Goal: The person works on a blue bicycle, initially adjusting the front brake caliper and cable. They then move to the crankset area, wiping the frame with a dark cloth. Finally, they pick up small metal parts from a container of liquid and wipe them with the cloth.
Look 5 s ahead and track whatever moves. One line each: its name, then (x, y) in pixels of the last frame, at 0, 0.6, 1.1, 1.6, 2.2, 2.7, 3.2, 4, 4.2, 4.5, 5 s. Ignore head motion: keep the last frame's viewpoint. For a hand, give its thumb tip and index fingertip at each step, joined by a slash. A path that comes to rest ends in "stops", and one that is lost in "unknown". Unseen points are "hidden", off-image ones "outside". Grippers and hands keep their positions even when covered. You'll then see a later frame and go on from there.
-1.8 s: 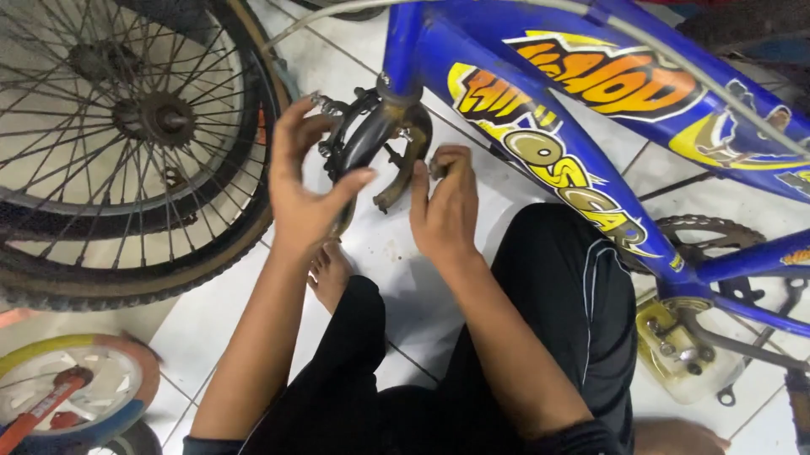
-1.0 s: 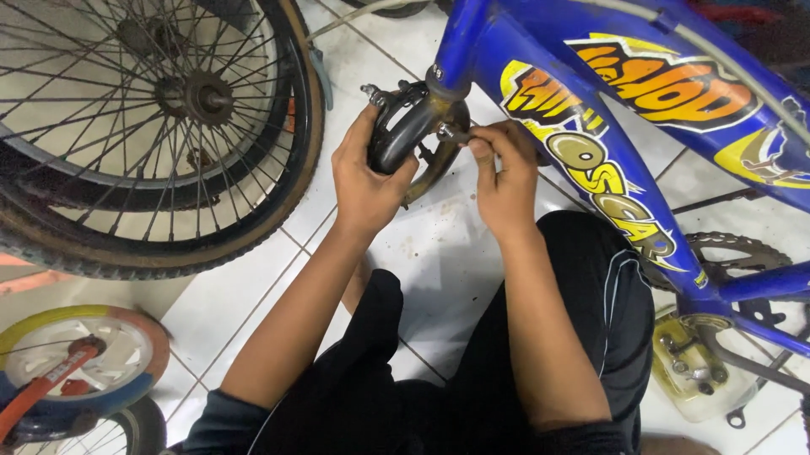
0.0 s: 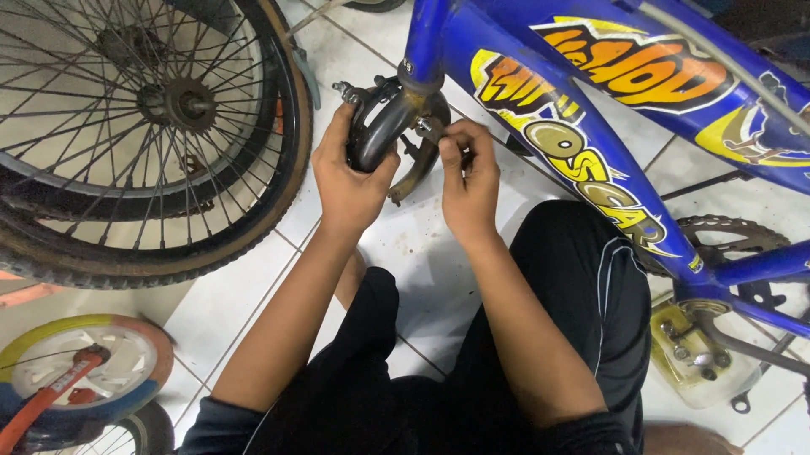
small metal wrench: (449, 140) (435, 143) (429, 142) (430, 143) (427, 151) (438, 151) (453, 149) (450, 151) (449, 150) (442, 151) (441, 150)
left hand: (388, 145)/(361, 103) (387, 143)/(356, 103) (315, 131)/(359, 99) (327, 135)/(364, 99) (358, 137)/(366, 102) (358, 137)/(364, 105) (378, 149)/(358, 109) (341, 158)/(351, 141) (355, 153)/(356, 126) (380, 155)/(363, 129) (347, 148)/(362, 163)
right hand: (451, 138)/(451, 130) (440, 143)/(434, 149) (357, 194)/(436, 138) (345, 201)/(435, 137) (347, 195)/(424, 146) (407, 171)/(435, 158) (434, 157)/(449, 162) (432, 153)/(443, 166) (432, 154)/(444, 164) (426, 153)/(438, 159) (427, 152)/(437, 160)

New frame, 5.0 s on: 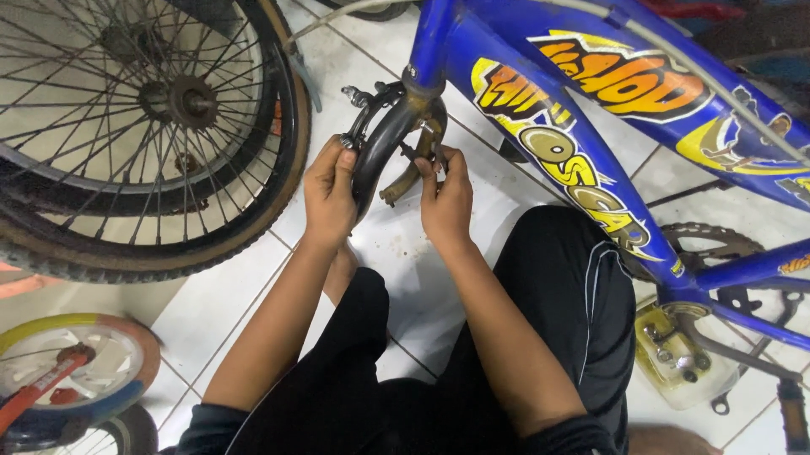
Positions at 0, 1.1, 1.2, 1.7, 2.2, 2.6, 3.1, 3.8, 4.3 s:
small metal wrench: (437, 154) (430, 189) (429, 191) (438, 181) (459, 192) (442, 220) (447, 222) (460, 225) (460, 225)
gray brake lever with cable: (305, 78) (305, 78) (305, 78) (305, 78) (305, 78) (305, 78) (305, 78) (297, 72) (269, 59)
left hand: (347, 150)/(360, 165) (345, 152)/(357, 169) (345, 152)/(356, 169) (345, 151)/(356, 170) (348, 150)/(354, 165) (340, 147)/(355, 159) (350, 152)/(358, 169) (355, 7)/(369, 26) outside
right hand: (424, 156)/(432, 164) (422, 172)/(429, 195) (418, 173)/(427, 195) (432, 176)/(429, 184) (460, 175)/(440, 203) (439, 221)/(452, 219) (397, 222)/(413, 196) (555, 113)/(560, 60) (671, 40)/(671, 20)

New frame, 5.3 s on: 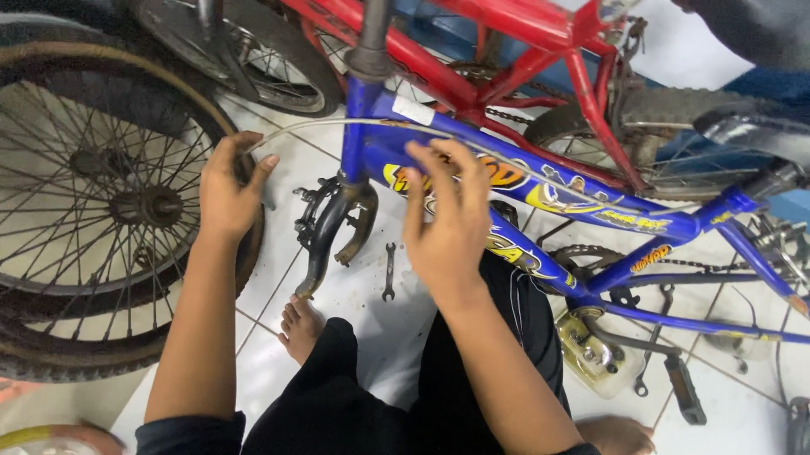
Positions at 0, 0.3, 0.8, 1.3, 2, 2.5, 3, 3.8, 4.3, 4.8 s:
gray brake lever with cable: (253, 187) (234, 181) (249, 186) (251, 215) (219, 296) (217, 313) (287, 327) (312, 349) (299, 335) (267, 293)
left hand: (274, 158)/(257, 140) (230, 182)/(213, 153) (256, 184)/(230, 172) (217, 193)/(235, 188) (144, 258)/(193, 240) (85, 337)/(166, 280) (178, 384)/(237, 352) (229, 388)/(255, 372) (209, 364)/(254, 330) (291, 311)/(281, 274)
right hand: (413, 171)/(408, 147) (293, 208)/(283, 198) (283, 231)/(275, 214) (279, 230)/(269, 212) (228, 291)/(193, 287) (213, 381)/(215, 292) (290, 369)/(297, 332) (316, 354)/(316, 317) (310, 347)/(310, 312) (290, 318)/(286, 310)

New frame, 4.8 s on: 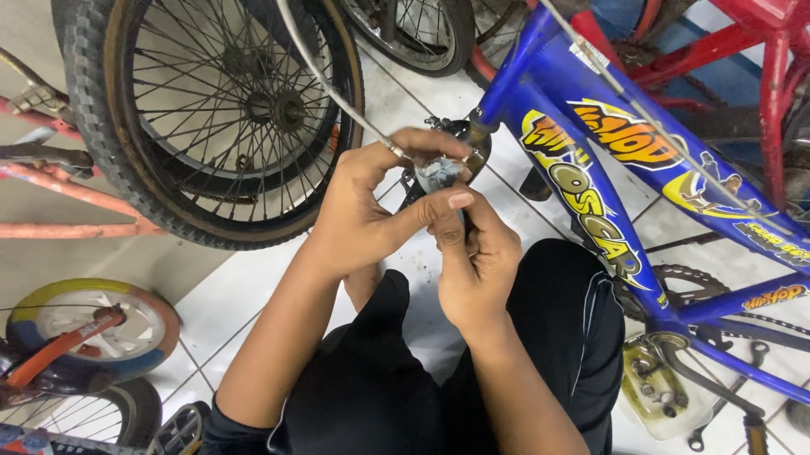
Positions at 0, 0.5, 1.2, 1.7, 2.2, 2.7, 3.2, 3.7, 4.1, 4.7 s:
gray brake lever with cable: (440, 177) (428, 169) (347, 170) (354, 163) (369, 165) stops
left hand: (464, 195)/(465, 158) (436, 190)/(441, 146) (345, 163)/(339, 153) (376, 180)/(342, 161) (415, 238)/(402, 200) (642, 346)/(655, 316) (704, 371)/(720, 342) (707, 345)/(717, 338) (722, 316)/(751, 314) (752, 291)/(769, 289)
right hand: (447, 210)/(431, 209) (435, 197)/(422, 186) (390, 207)/(397, 167) (482, 207)/(488, 175) (587, 256)/(608, 224) (710, 326)/(747, 288) (763, 407)/outside (738, 407)/(765, 382) (738, 347)/(798, 327) (779, 357)/outside

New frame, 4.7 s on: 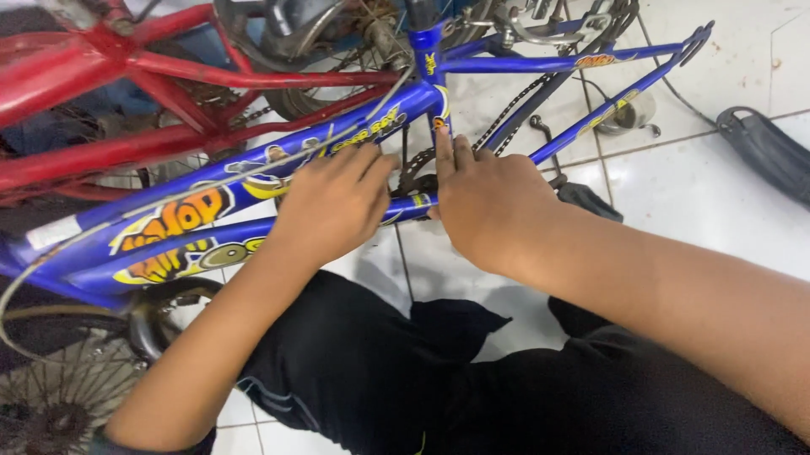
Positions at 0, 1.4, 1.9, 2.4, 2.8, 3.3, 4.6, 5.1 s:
dark cloth: (456, 326) (461, 328) (432, 273) (420, 219) (381, 179) (349, 199) (344, 132) (420, 180)
left hand: (383, 184)/(390, 169) (447, 327)/(454, 312) (413, 257)/(426, 247) (435, 196)/(413, 215) (398, 185)/(374, 168) (363, 204)/(344, 188) (351, 196)/(340, 148) (441, 193)/(414, 147)
right hand: (441, 206)/(446, 144) (533, 262)/(495, 229) (489, 243)/(464, 186) (447, 273)/(434, 232) (441, 220)/(392, 170) (399, 213)/(338, 164) (401, 217)/(341, 142) (456, 222)/(430, 144)

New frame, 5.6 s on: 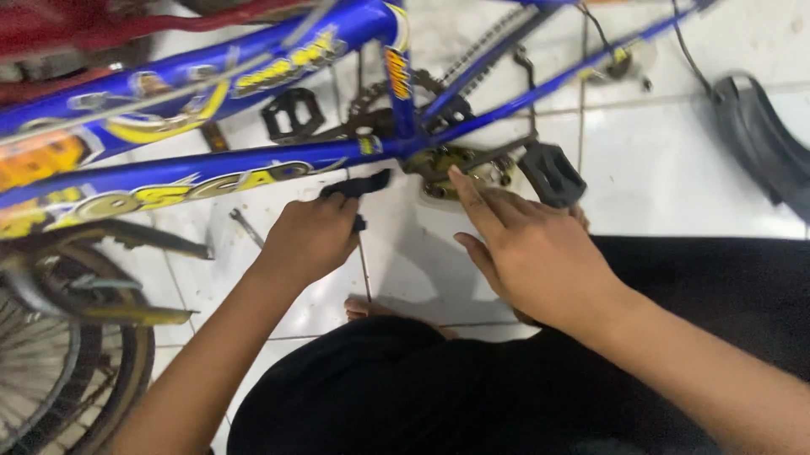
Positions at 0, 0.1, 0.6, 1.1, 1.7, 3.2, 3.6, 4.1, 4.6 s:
dark cloth: (354, 192) (355, 201) (359, 212) stops
clear plastic container of metal parts: (466, 181) (466, 181) (466, 181) (466, 181) (466, 181) (486, 192) stops
left hand: (353, 236)/(342, 218) (359, 235)/(352, 219) (385, 245)/(377, 212) (412, 232)/(398, 217) (425, 217)/(424, 210) (434, 206)/(432, 206) (423, 198)/(423, 210) (425, 204)/(424, 214) (431, 203)/(428, 201)
right hand: (465, 241)/(456, 173) (480, 252)/(484, 185) (543, 260)/(571, 180) (606, 320)/(554, 234) (551, 264)/(529, 232) (548, 226)/(520, 216) (544, 219)/(516, 213) (543, 230)/(517, 221) (532, 239)/(516, 220)

